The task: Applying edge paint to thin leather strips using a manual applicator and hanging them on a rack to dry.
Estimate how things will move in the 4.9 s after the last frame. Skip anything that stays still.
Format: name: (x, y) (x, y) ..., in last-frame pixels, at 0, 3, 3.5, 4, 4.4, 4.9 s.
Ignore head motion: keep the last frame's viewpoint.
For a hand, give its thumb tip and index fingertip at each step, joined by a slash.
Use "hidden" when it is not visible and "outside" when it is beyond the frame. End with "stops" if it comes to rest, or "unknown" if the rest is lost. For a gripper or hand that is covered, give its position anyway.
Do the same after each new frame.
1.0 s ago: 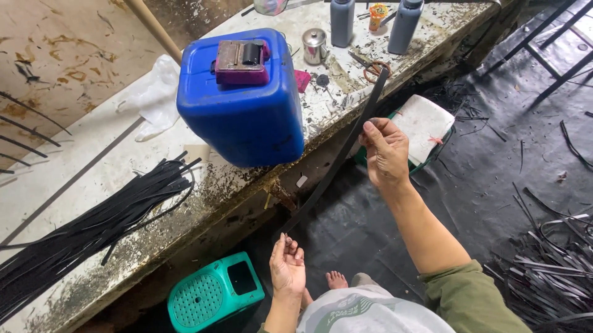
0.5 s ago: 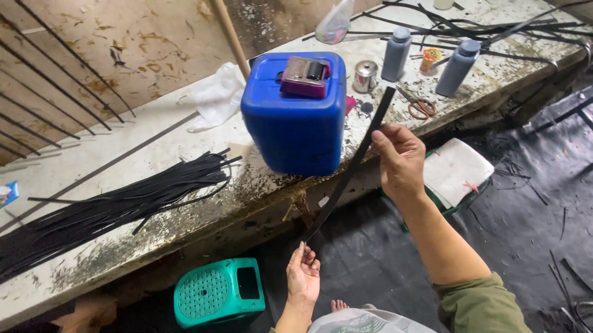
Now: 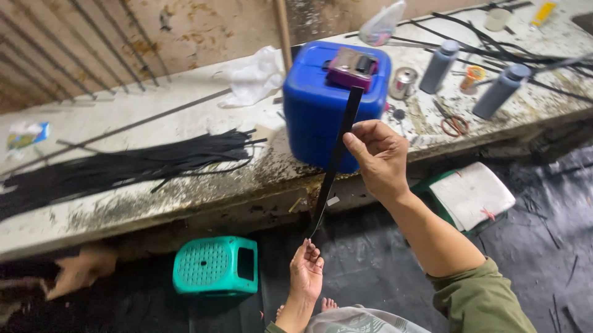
long black leather strip: (334, 165) (343, 160) (350, 157) (289, 230) (220, 210) (172, 150)
left hand: (306, 242)/(308, 242) (286, 259)/(299, 253) (277, 260)/(285, 262) (204, 271)/(212, 281) (112, 252)/(130, 266) (75, 157)/(98, 170)

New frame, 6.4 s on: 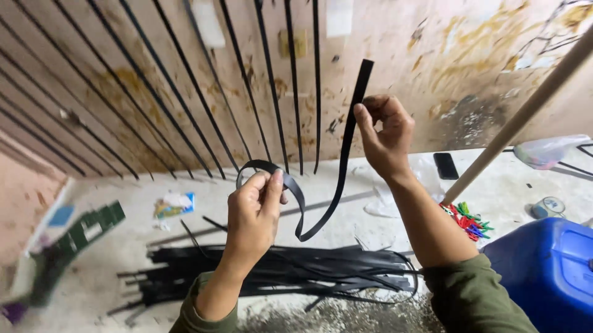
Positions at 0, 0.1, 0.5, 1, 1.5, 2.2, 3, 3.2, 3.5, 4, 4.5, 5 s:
long black leather strip: (313, 231) (313, 214) (347, 166) (391, 96) (401, 47) outside outside outside outside outside outside outside
left hand: (278, 176)/(283, 204) (274, 154)/(278, 184) (287, 94)/(287, 125) (304, 106)/(309, 124) (319, 139)/(325, 144) (293, 110)/(291, 116) outside outside outside outside outside outside
right hand: (359, 104)/(363, 106) (364, 78)/(369, 81) outside/(405, 3) outside outside outside outside outside outside outside outside outside

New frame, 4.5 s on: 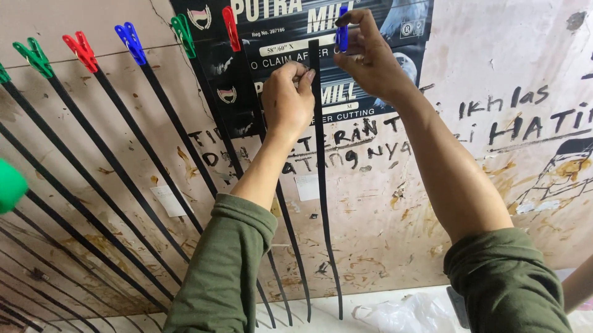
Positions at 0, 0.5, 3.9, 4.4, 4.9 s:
long black leather strip: (322, 190) (320, 183) (315, 180) (321, 183) (325, 193)
blue clothespin: (343, 29) (342, 17) hidden hidden hidden
left hand: (310, 71)/(310, 82) (308, 64)/(307, 73) (294, 100)/(298, 99) (298, 101)/(302, 101) (309, 178)/(314, 180)
right hand: (334, 59)/(339, 26) (338, 35)/(346, 1) unknown

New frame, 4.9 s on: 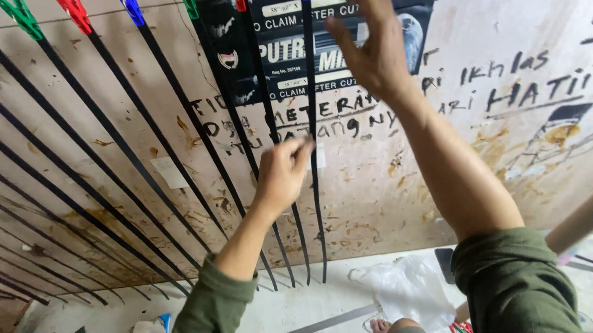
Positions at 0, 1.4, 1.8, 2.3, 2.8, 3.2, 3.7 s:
left hand: (313, 146)/(318, 149) outside outside outside outside outside outside
right hand: (331, 27)/(339, 0) outside outside outside outside outside outside

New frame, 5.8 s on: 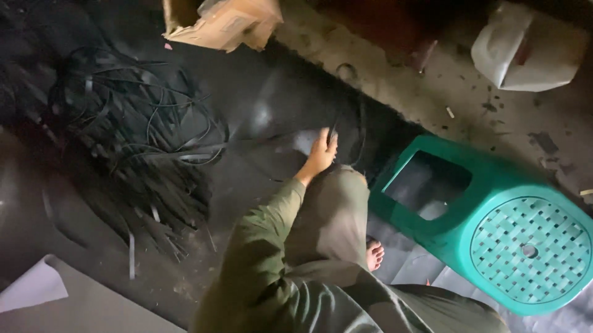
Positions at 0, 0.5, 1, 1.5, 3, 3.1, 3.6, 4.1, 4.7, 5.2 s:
teal plastic stool: (486, 227) (486, 227) (486, 227) (486, 227) (298, 116) (283, 118) (266, 108) (277, 116) stops
long black leather strip: (339, 116) (282, 135) (231, 182) (388, 188) (33, 269) (29, 296) (47, 310) outside hidden hidden
left hand: (336, 138)/(331, 134) (271, 159)/(266, 146) (221, 208)/(205, 194) (314, 205)/(299, 187) outside outside outside outside unknown

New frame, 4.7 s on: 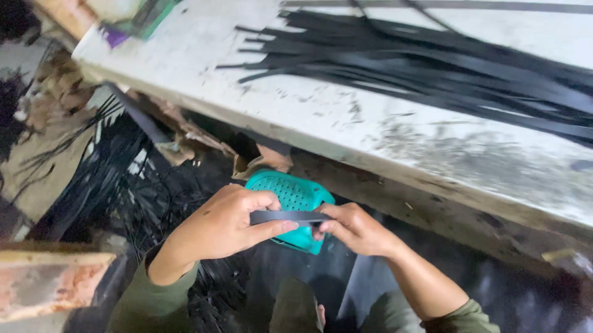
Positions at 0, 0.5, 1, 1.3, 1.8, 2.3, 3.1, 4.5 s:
long black leather strip: (283, 216) outside outside (581, 61) outside outside hidden hidden
right hand: (319, 226)/(313, 233) outside outside outside outside outside unknown

